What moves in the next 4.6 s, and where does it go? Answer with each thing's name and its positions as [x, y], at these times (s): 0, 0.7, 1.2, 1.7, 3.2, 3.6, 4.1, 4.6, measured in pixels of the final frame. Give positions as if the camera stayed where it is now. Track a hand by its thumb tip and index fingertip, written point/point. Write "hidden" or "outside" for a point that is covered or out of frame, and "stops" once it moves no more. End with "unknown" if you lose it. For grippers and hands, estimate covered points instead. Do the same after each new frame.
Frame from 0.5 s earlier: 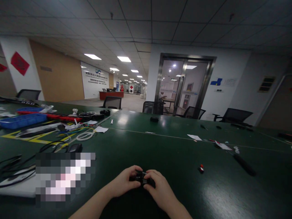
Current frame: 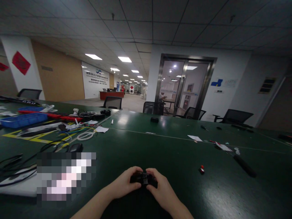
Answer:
small gray-black insert piece: [145, 181] [144, 181] [144, 182] [143, 182] [144, 182] [144, 182] [145, 180] [150, 172]
right hand: [149, 187]/[145, 171] [148, 188]/[146, 175] [148, 190]/[146, 175] [149, 190]/[146, 176] [147, 189]/[143, 182] [146, 188]/[143, 183] [148, 185]/[144, 180] [152, 176]/[150, 168]

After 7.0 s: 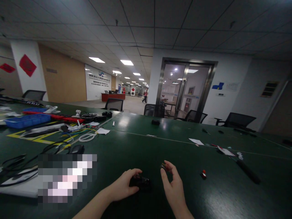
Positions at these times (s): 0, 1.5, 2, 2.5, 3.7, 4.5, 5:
black rectangular device: [140, 182] [141, 182] [142, 183] [144, 180] [143, 179] [143, 180] [144, 177]
small gray-black insert piece: [163, 166] [144, 185] [144, 185] [146, 182] [143, 182] [143, 182] [145, 178]
left hand: [136, 191]/[141, 173] [137, 190]/[142, 177] [137, 191]/[143, 177] [138, 186]/[144, 173] [142, 187]/[145, 170] stops
right hand: [163, 169]/[165, 162] [146, 191]/[144, 185] [148, 192]/[145, 183] [151, 188]/[149, 173] [149, 188]/[144, 176] [148, 188]/[144, 176] [149, 185]/[147, 171]

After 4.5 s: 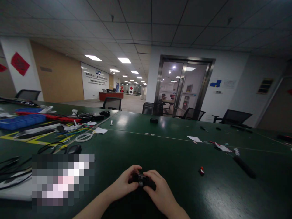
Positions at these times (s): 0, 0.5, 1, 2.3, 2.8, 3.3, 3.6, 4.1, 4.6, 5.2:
small gray-black insert piece: [141, 182] [143, 177] [143, 176] [145, 180] [145, 180] [145, 180] [148, 174] [157, 166] [163, 163] [162, 164]
right hand: [146, 188]/[142, 175] [148, 185]/[145, 170] [147, 185]/[146, 169] [147, 185]/[144, 179] [148, 185]/[144, 179] [148, 184]/[144, 179] [150, 178]/[148, 172] [158, 170]/[157, 161] [163, 167]/[165, 159] [162, 167]/[165, 159]

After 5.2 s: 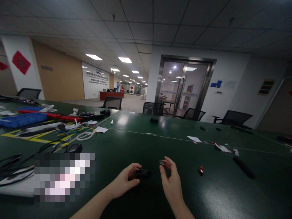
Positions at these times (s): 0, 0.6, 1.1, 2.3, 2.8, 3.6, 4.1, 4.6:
small gray-black insert piece: [162, 162] [161, 163] [155, 167] [145, 180] [144, 179] [144, 177] stops
right hand: [162, 166]/[165, 158] [161, 166]/[164, 158] [155, 171]/[153, 164] [147, 185]/[144, 179] [148, 178]/[147, 167] [148, 183]/[145, 171] stops

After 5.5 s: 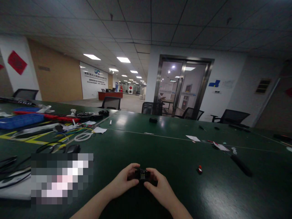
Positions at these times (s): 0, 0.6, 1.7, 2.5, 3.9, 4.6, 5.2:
black rectangular device: [142, 175] [142, 175] [141, 174] [140, 174] [139, 174] [137, 177] [136, 178]
small gray-black insert piece: [142, 176] [143, 176] [146, 174] [156, 165] [160, 163] [145, 174] [141, 180]
right hand: [146, 184]/[145, 170] [146, 185]/[145, 169] [148, 179]/[145, 172] [157, 169]/[156, 162] [160, 167]/[160, 159] [148, 177]/[146, 171] [143, 185]/[140, 179]

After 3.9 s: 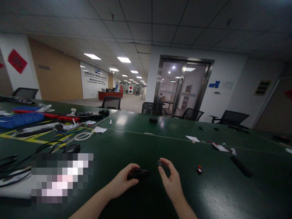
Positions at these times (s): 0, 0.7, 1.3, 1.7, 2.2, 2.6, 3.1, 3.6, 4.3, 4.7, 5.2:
black rectangular device: [139, 173] [137, 176] [136, 177] [138, 177] [140, 177] [141, 178] [141, 179] [141, 179] [137, 180] [137, 179] [139, 178]
small gray-black insert piece: [160, 163] [145, 174] [141, 179] [141, 180] [141, 179] [141, 180] [141, 181] [142, 181] [141, 183] [141, 181] [149, 171]
left hand: [136, 183]/[140, 169] [134, 185]/[138, 171] [134, 184]/[138, 171] [134, 186]/[138, 172] [135, 185]/[138, 170] [135, 186]/[140, 173] stops
right hand: [160, 167]/[160, 159] [148, 176]/[146, 171] [143, 185]/[140, 178] [143, 186]/[140, 179] [146, 185]/[145, 171] [147, 187]/[145, 174] [146, 187]/[144, 175] [146, 188]/[144, 174] [143, 188]/[140, 181] [144, 186]/[140, 181] [151, 175]/[149, 169]

